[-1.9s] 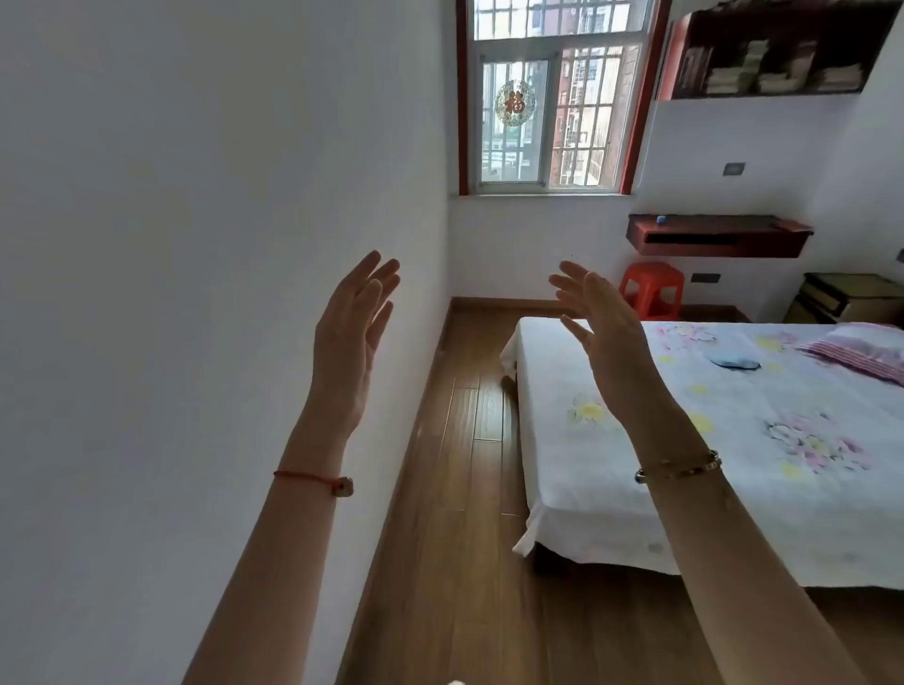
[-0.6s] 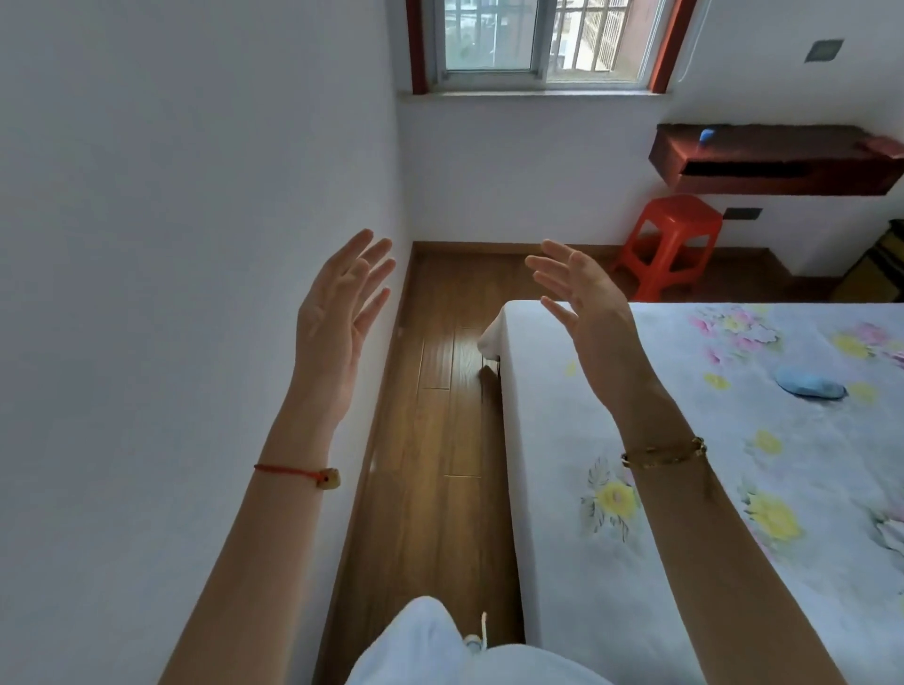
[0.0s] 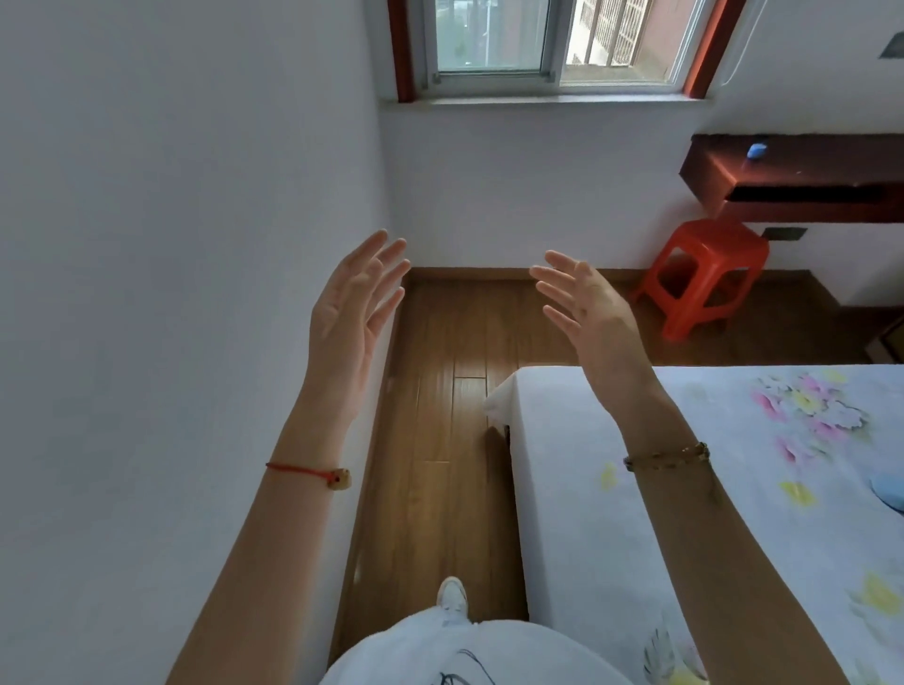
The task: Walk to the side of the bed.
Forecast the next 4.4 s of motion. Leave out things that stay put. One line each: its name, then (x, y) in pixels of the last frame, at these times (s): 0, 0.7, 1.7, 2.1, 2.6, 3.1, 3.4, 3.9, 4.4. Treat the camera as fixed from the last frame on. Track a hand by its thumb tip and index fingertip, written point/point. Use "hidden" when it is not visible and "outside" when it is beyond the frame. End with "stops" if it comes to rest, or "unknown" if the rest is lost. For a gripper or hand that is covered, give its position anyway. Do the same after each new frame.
left hand: (374, 266)/(387, 236) (467, 92)/(472, 85) (599, 47)/(611, 46) (714, 40)/(729, 40) (866, 60)/(886, 64) outside outside outside outside
right hand: (579, 267)/(545, 258) (570, 104)/(552, 109) (645, 68)/(641, 68) (761, 74)/(759, 74) (903, 97)/(902, 102) outside outside outside outside

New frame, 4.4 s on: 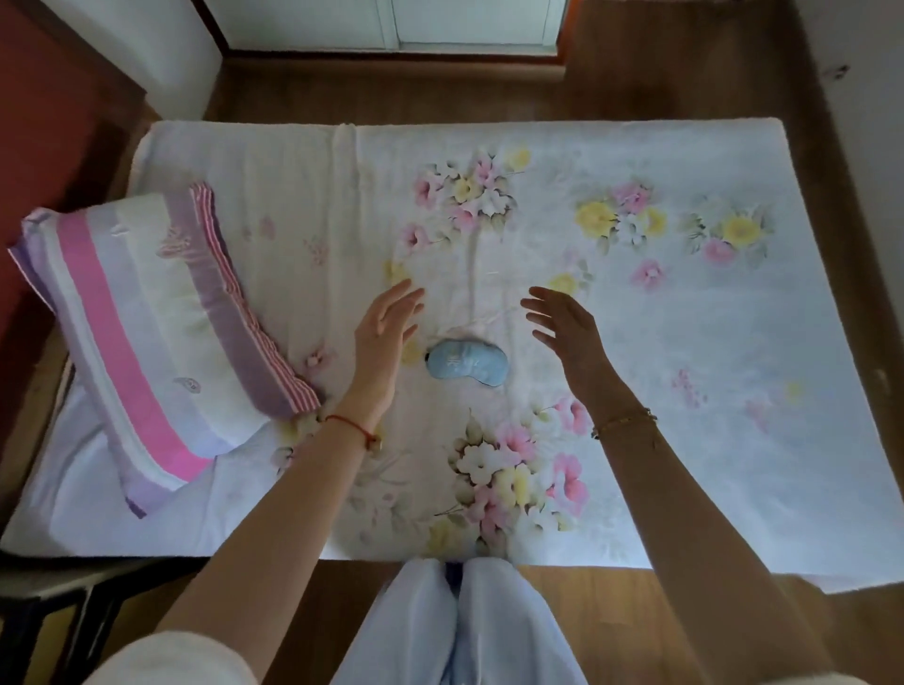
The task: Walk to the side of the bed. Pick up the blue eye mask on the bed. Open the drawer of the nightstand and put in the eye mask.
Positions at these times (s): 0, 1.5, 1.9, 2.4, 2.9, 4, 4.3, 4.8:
light blue eye mask: (468, 362) (450, 385) (440, 392) (440, 392) (440, 394) (113, 590) outside outside
left hand: (413, 302)/(415, 288) (437, 372)/(436, 370) (429, 393)/(415, 379) (425, 396)/(416, 381) (425, 394)/(418, 385) (72, 644)/(64, 624) outside outside
right hand: (547, 301)/(530, 298) (460, 375)/(462, 370) (471, 382)/(474, 369) (442, 386)/(451, 380) (442, 387)/(453, 385) (80, 587)/(86, 583) outside outside

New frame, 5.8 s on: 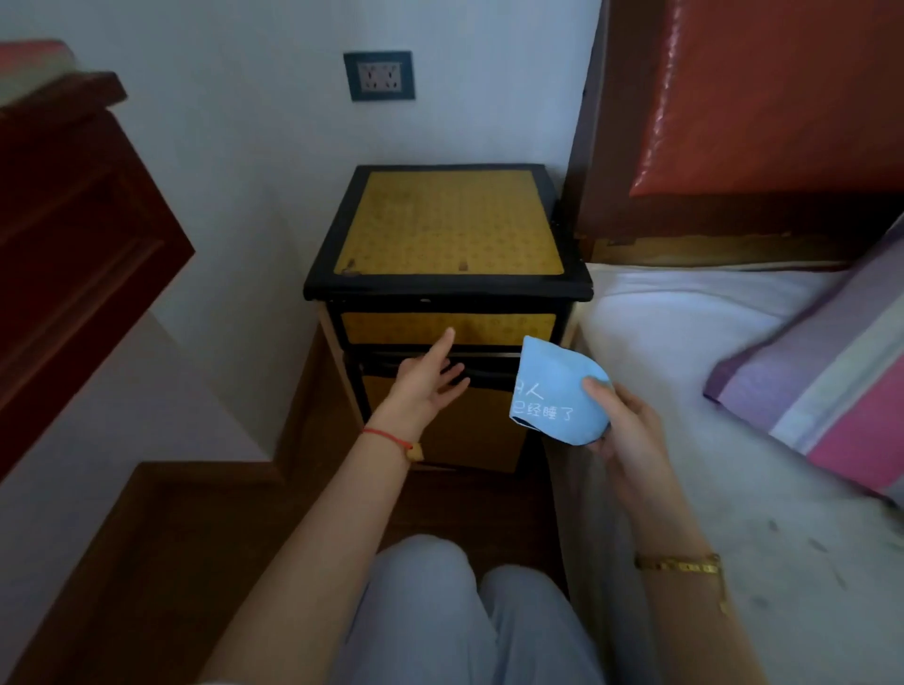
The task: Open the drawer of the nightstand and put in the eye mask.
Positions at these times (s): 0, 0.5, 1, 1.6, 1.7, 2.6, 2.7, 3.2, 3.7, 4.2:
light blue eye mask: (559, 391) (566, 403) (542, 345) (444, 364) (446, 367) (451, 360) (451, 360) (451, 360) hidden hidden
yellow drawer with black trim: (449, 329) (449, 362) (451, 422) (443, 431) (444, 432) (453, 422) (451, 414) (455, 362) (453, 327) (451, 326)
left hand: (459, 334)/(443, 349) (447, 356)/(441, 373) (444, 419)/(445, 429) (440, 431)/(443, 436) (441, 433)/(444, 438) (428, 435)/(380, 412) (430, 439)/(380, 403) (423, 397)/(395, 345) (423, 365)/(397, 312) (418, 344)/(406, 310)
right hand: (582, 383)/(576, 374) (591, 390)/(581, 383) (566, 323)/(561, 325) (452, 349)/(470, 341) (456, 347)/(474, 347) (520, 463)/(527, 416) (516, 457)/(524, 408) (515, 393)/(519, 350) (504, 352)/(509, 312) (508, 326)/(498, 308)

